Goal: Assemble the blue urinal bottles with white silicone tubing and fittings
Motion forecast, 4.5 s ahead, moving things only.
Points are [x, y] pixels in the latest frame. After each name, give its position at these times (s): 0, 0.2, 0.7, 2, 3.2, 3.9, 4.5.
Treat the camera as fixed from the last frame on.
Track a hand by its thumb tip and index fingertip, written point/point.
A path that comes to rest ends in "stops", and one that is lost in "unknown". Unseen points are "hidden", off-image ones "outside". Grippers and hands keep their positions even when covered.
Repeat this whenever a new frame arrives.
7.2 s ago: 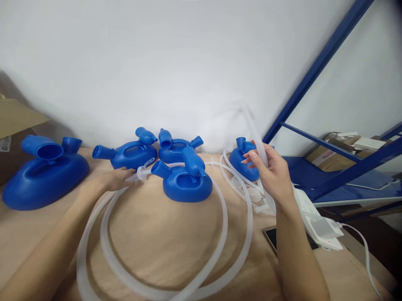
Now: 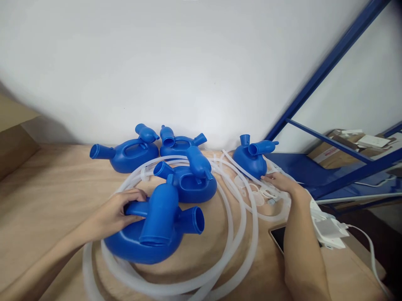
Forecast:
blue urinal bottle: [143, 236] [151, 228] [159, 233] [151, 223] [155, 230] [161, 234] [160, 229]
blue funnel attachment: [161, 214] [166, 212] [168, 212] [171, 210] [178, 213] [176, 219] [170, 249]
white silicone ring: hidden hidden [211, 205] [203, 214] [211, 213] stops
left hand: [146, 214]/[146, 207] [150, 212]/[157, 194] [153, 258]/[172, 185] [172, 249]/[170, 184] [180, 248]/[176, 182] [173, 232]/[185, 201] [164, 277]/[174, 220]

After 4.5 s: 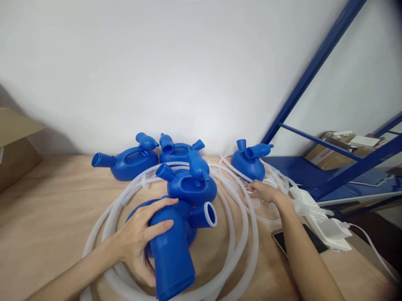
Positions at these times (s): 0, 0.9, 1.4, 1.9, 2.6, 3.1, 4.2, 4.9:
blue funnel attachment: [170, 249] [182, 180] [185, 189] [183, 189] [178, 182] [177, 186] [176, 197] [173, 177]
white silicone ring: hidden [219, 176] [218, 187] [212, 184] [193, 173] [192, 177] hidden [182, 157]
translucent cap with tab: hidden [255, 195] [255, 195] [255, 195] [255, 195] hidden [194, 181] [178, 217]
left hand: [165, 284]/[174, 221] [176, 192]/[179, 161] [182, 199]/[187, 171] [179, 197]/[189, 175] [177, 190]/[169, 162] [173, 194]/[167, 165] [174, 205]/[173, 190] [175, 183]/[168, 162]
right hand: [250, 195]/[252, 194] [208, 197]/[205, 154] [196, 206]/[197, 169] [189, 197]/[194, 157] [237, 190]/[235, 188] unknown

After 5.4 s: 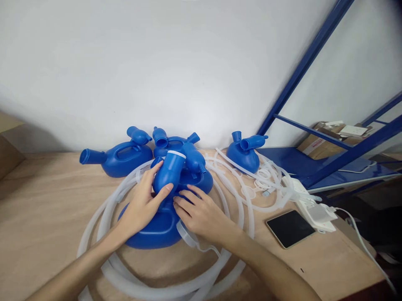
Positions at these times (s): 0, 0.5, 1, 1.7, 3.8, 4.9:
blue funnel attachment: [168, 174] [170, 174] [168, 166] [174, 171] [191, 183] [169, 160]
white silicone ring: [177, 154] [183, 156] [204, 157] [212, 167] [220, 176] [189, 142]
translucent cap with tab: [188, 233] [180, 268] [188, 270] [221, 167] [226, 175] [194, 139]
left hand: [170, 181]/[163, 161] [172, 181]/[164, 162] [162, 183]/[163, 146] [166, 183]/[174, 148] [193, 190]/[191, 170] [166, 154]/[168, 157]
right hand: [179, 209]/[172, 208] [185, 298]/[186, 281] [193, 283]/[191, 271] [221, 180]/[221, 183] unknown

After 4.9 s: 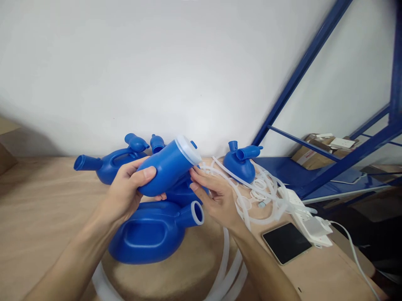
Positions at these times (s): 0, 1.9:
blue funnel attachment: [165, 169] [150, 199]
white silicone ring: [185, 152] [154, 175]
translucent cap with tab: [189, 150] [157, 170]
left hand: [161, 164]/[164, 166] [143, 203]/[143, 193]
right hand: [191, 186]/[187, 169] [171, 239]/[172, 204]

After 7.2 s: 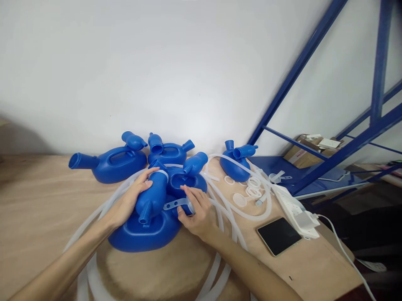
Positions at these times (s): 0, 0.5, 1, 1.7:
right hand: [181, 205]/[179, 185] [177, 211]/[171, 205] [178, 200]/[177, 203] [174, 209]/[173, 195]

